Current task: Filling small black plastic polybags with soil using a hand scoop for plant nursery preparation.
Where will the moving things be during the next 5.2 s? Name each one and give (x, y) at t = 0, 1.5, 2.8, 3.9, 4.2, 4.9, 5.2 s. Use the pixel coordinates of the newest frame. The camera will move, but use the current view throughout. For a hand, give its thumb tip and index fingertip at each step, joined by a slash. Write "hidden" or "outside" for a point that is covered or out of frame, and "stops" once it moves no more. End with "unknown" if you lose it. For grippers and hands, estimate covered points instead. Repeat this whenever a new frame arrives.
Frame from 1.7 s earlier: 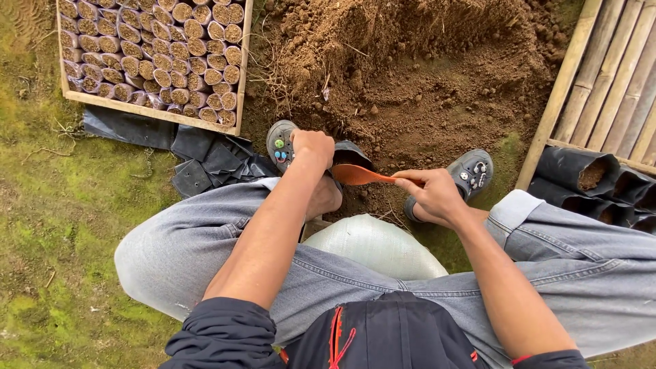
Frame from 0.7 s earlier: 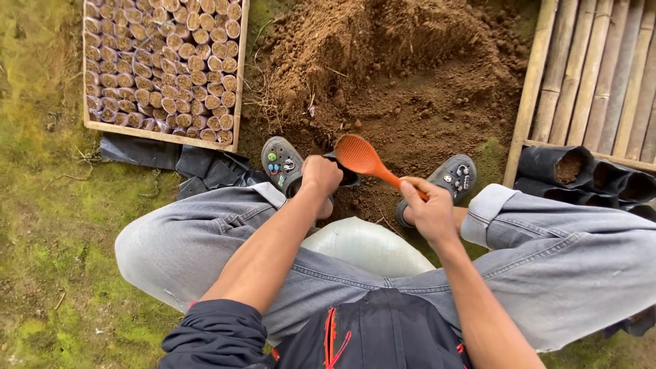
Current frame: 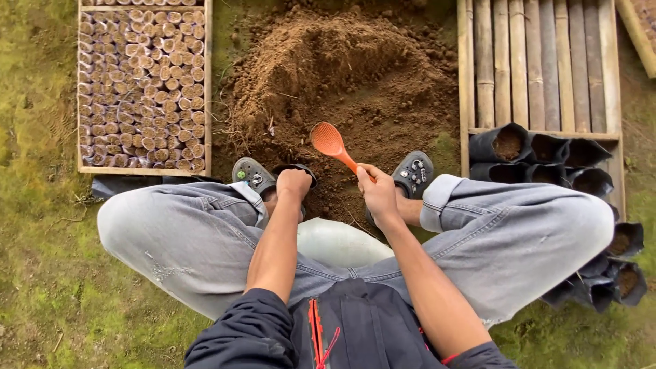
orange plastic scoop: (338, 151) (333, 169) (332, 149) (347, 153) (357, 135) (278, 122) (323, 163)
black plastic polybag: (297, 172) (322, 196) (321, 179) (332, 173) (333, 173) (328, 168) (336, 172)
left hand: (298, 183)/(299, 190) (318, 193)/(318, 197) (304, 179)/(300, 184) (316, 181)/(314, 190) (316, 179)/(311, 183) (292, 126)/(303, 142) (326, 179)/(310, 186)
right hand: (359, 168)/(353, 166) (334, 194)/(345, 191) (339, 175)/(338, 182) (351, 176)/(351, 183) (354, 156)/(354, 165) (347, 138)/(352, 139) (332, 177)/(351, 183)

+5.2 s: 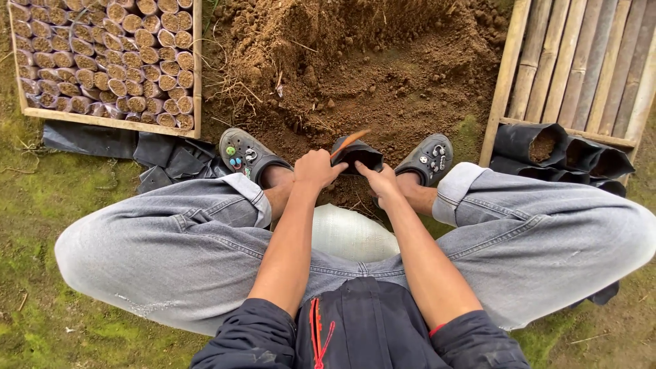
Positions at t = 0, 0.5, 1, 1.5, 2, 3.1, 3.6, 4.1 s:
orange plastic scoop: (344, 145) (347, 121) (496, 69) outside outside outside outside outside
black plastic polybag: (359, 157) (361, 149) (519, 122) outside outside (651, 208) (637, 205) (635, 223)
left hand: (346, 164)/(326, 168) (340, 140)/(336, 157) (486, 101)/(472, 129) outside outside outside outside outside
right hand: (351, 161)/(369, 166) (370, 144)/(367, 144) (523, 123)/(508, 114) outside outside (635, 210)/(650, 217) (612, 209)/(622, 212) (604, 221)/(607, 228)

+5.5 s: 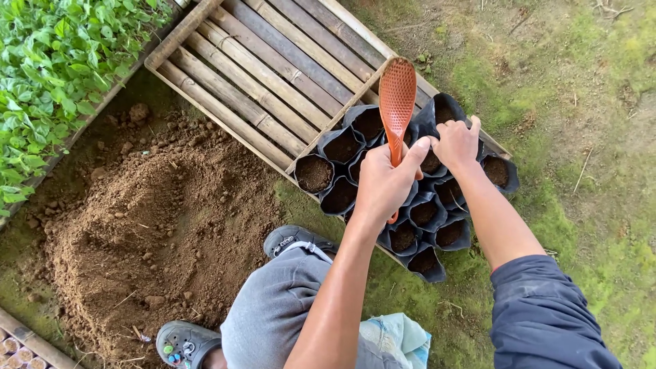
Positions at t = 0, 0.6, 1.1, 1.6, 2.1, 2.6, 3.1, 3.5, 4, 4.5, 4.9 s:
orange plastic scoop: (397, 118) (403, 117) (401, 121) (401, 121) (405, 121) (402, 118) (404, 121) (411, 124) (301, 168) outside outside
black plastic polybag: (443, 113) (442, 111) (441, 117) (442, 113) (438, 116) (450, 124) (449, 122) (452, 122) (412, 148) stops
left hand: (424, 145)/(422, 175) (430, 145)/(426, 174) (429, 145)/(424, 174) (429, 144)/(425, 173) (431, 147)/(427, 176) (428, 144)/(424, 173) (428, 148)/(423, 173) (434, 152)/(430, 177) (316, 179)/(333, 193) outside outside
right hand: (433, 139)/(440, 132) (436, 121)/(435, 123) (431, 138)/(447, 142) (445, 121)/(446, 126) (431, 143)/(430, 124) (441, 145)/(443, 145) (434, 143)/(442, 132) (436, 150)/(441, 138) (363, 181)/(352, 182) outside outside

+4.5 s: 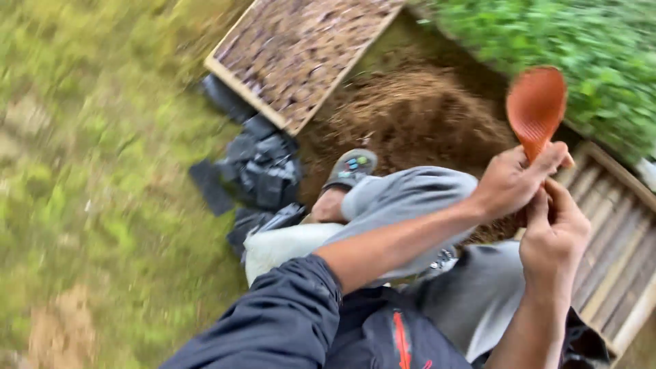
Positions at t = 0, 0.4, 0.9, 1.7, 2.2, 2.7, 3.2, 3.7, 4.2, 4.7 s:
orange plastic scoop: (535, 123) (322, 139) (334, 164) (314, 136) (469, 27) (559, 62) (567, 56) (566, 63) (540, 82) (524, 86)
black plastic polybag: hidden hidden (326, 212) (338, 174) (444, 89) (508, 126) (529, 114) (510, 116) (498, 109) (499, 107)
left hand: (560, 149)/(569, 168) (337, 136)/(353, 162) (323, 180)/(323, 190) (333, 183)/(331, 182) (472, 73)/(466, 73) (541, 101)/(527, 116) (556, 92)/(541, 105) (462, 110)/(463, 112) (460, 112)/(456, 108) (486, 108)/(473, 114)
right hand: (540, 189)/(531, 178) (346, 163)/(349, 160) (349, 171)/(355, 174) (334, 147)/(344, 150) (470, 87)/(490, 82) (513, 115)/(530, 118) (564, 107)/(558, 109) (566, 116)/(559, 119) (548, 124)/(548, 125) (527, 132)/(531, 125)

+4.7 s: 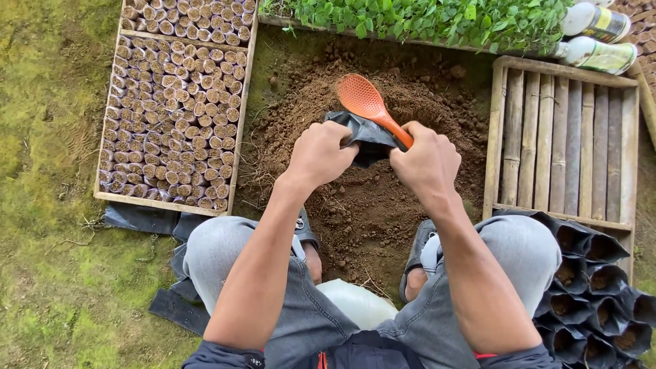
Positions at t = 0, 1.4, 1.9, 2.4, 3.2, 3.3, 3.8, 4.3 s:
orange plastic scoop: (375, 111) (360, 109) (374, 150) (373, 142) (357, 135) (357, 140) (376, 186) (333, 198)
black plastic polybag: (364, 136) (322, 120) (346, 126) (342, 116) (338, 117) (330, 132) (316, 159) (320, 149)
left hand: (354, 146)/(346, 158) (303, 118)/(306, 128) (344, 141)/(340, 144) (351, 142)/(340, 145) (324, 131)/(324, 141) (311, 126)/(312, 136) (291, 134)/(296, 134) (283, 138)/(287, 143)
right hand: (398, 152)/(398, 143) (385, 129)/(393, 149) (386, 145)/(390, 168) (379, 143)/(368, 138) (381, 147)/(371, 143) (384, 153)/(368, 145) (399, 191)/(397, 198) (346, 209)/(342, 210)

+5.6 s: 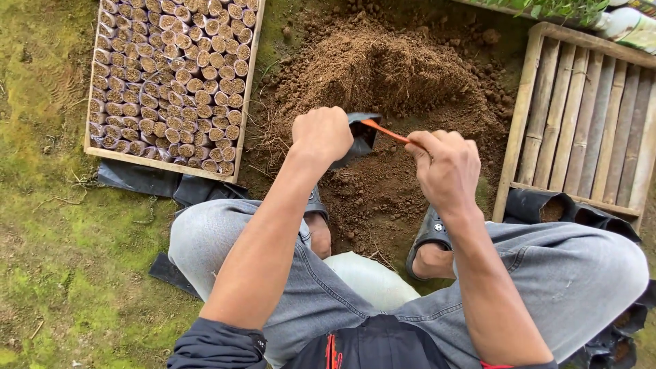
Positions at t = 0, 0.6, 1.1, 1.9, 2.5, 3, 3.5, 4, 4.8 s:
orange plastic scoop: (387, 132) (390, 160) (354, 151) (413, 138) (406, 157) (406, 167) (398, 181) (403, 187) (390, 183)
black plastic polybag: (359, 136) (345, 129) (334, 118) (350, 133) (376, 141) (387, 162) (382, 175) (388, 175) (382, 175)
left hand: (337, 130)/(334, 134) (315, 121)/(315, 133) (303, 112)/(304, 124) (324, 127)/(326, 131) (368, 149)/(362, 160) (382, 172)/(373, 181) (361, 178)/(356, 176) (373, 171)/(366, 174) (369, 169)/(365, 175)
right hand: (407, 140)/(409, 141) (400, 176)/(401, 174) (363, 161)/(362, 160) (440, 137)/(441, 148) (432, 163)/(431, 172) (416, 184)/(420, 184) (413, 195)/(416, 190) (410, 198)/(412, 193) (398, 195)/(399, 198)

